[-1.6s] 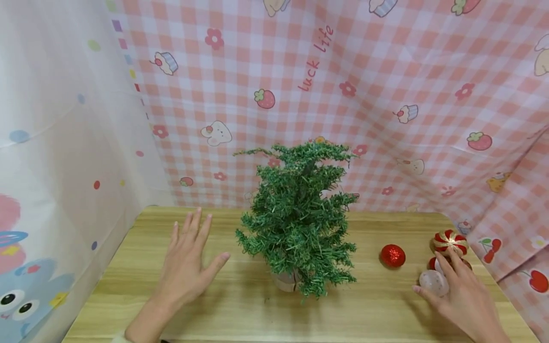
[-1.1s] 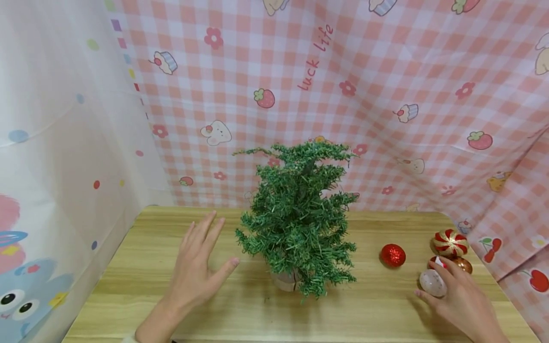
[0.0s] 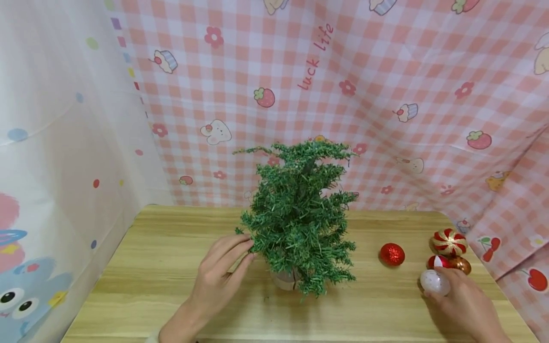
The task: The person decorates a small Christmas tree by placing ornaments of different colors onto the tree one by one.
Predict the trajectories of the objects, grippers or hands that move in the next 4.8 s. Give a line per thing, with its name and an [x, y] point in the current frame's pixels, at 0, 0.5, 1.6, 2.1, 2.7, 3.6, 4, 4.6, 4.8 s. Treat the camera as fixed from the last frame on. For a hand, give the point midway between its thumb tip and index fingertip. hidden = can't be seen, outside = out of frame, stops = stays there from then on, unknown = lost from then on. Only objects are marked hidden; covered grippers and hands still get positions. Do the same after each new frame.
white speckled ball ornament: [435, 282] [442, 275] [429, 270] [423, 270] [411, 272] [391, 278] [376, 279] [356, 280] [351, 280]
left hand: [254, 245] [254, 245] [255, 247] [255, 248] [256, 248] [258, 246] [277, 251] [302, 259] [306, 260]
right hand: [421, 275] [428, 270] [422, 267] [417, 267] [405, 267] [388, 272] [377, 272] [359, 273] [355, 274]

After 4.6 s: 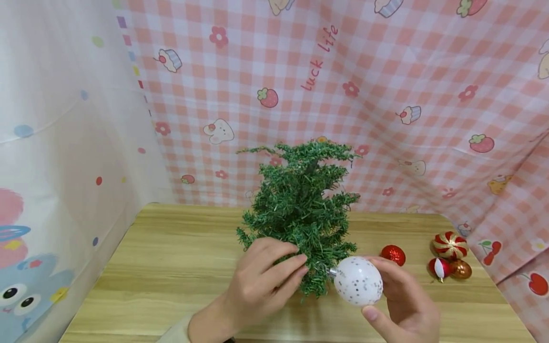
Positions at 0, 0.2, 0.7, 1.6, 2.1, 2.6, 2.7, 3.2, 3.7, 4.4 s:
white speckled ball ornament: [358, 281] [353, 281] [346, 280] [341, 280] [340, 274] [339, 271] [337, 271] [339, 276] [342, 276] [339, 270]
left hand: [304, 259] [308, 261] [303, 261] [300, 252] [298, 242] [295, 238] [294, 239] [293, 244] [297, 246] [296, 240]
right hand: [360, 274] [356, 275] [347, 273] [341, 276] [340, 273] [338, 270] [337, 270] [338, 274] [343, 273] [338, 269]

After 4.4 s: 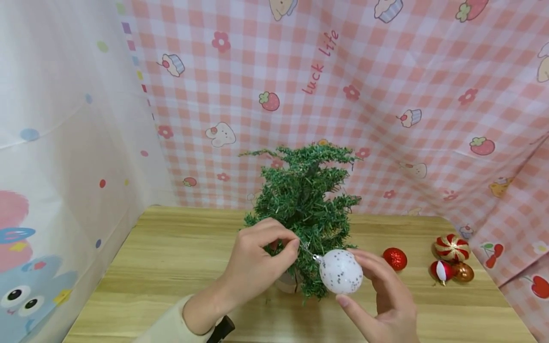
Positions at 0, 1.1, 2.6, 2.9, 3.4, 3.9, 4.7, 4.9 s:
white speckled ball ornament: [341, 272] [329, 283] [308, 290] stops
left hand: [297, 242] [301, 243] [297, 243] [293, 243] [277, 241] [271, 243] [263, 243] [261, 241]
right hand: [339, 271] [326, 277] [317, 287] [332, 280] [357, 269] [374, 262] [379, 251] [379, 249]

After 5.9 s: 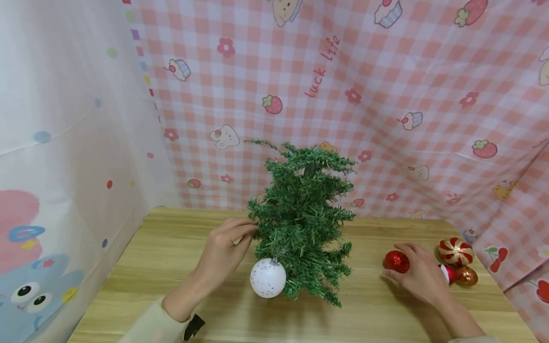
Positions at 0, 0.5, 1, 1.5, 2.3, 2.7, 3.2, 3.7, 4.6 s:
left hand: [256, 229] [256, 224] [257, 219] [258, 219] [258, 218] [258, 218] [261, 217] [263, 215] [252, 210]
right hand: [382, 254] [382, 256] [384, 256] [383, 262] [377, 258] [376, 261] [386, 266] [387, 263] [379, 256]

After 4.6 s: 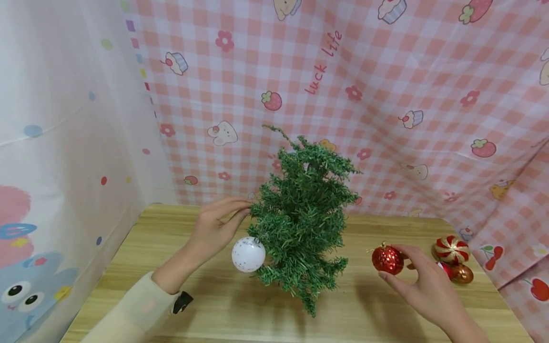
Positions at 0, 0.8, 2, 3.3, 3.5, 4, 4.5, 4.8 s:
shiny red ball ornament: [388, 260] [380, 264] [339, 277] [329, 274] [329, 274] [327, 266] [324, 254] [319, 252]
left hand: [250, 209] [267, 228] [317, 269] [310, 263] [307, 256] [305, 239] [305, 219] [306, 211]
right hand: [377, 255] [370, 260] [332, 270] [324, 270] [323, 269] [322, 262] [320, 250] [317, 248]

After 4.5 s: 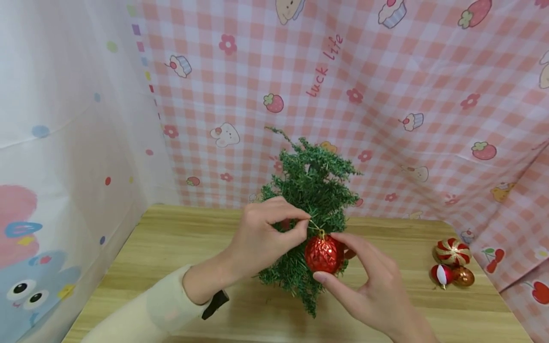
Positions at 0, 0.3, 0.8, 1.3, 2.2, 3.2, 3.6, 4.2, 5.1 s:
shiny red ball ornament: [324, 254] [320, 252] [317, 252] [319, 253] [311, 258] [308, 258] stops
left hand: [306, 220] [307, 212] [307, 207] [310, 208] [306, 215] [303, 220] [301, 222] [288, 224] [269, 226]
right hand: [321, 250] [317, 248] [312, 248] [316, 247] [307, 251] [302, 257] [307, 259] [328, 258] [361, 261]

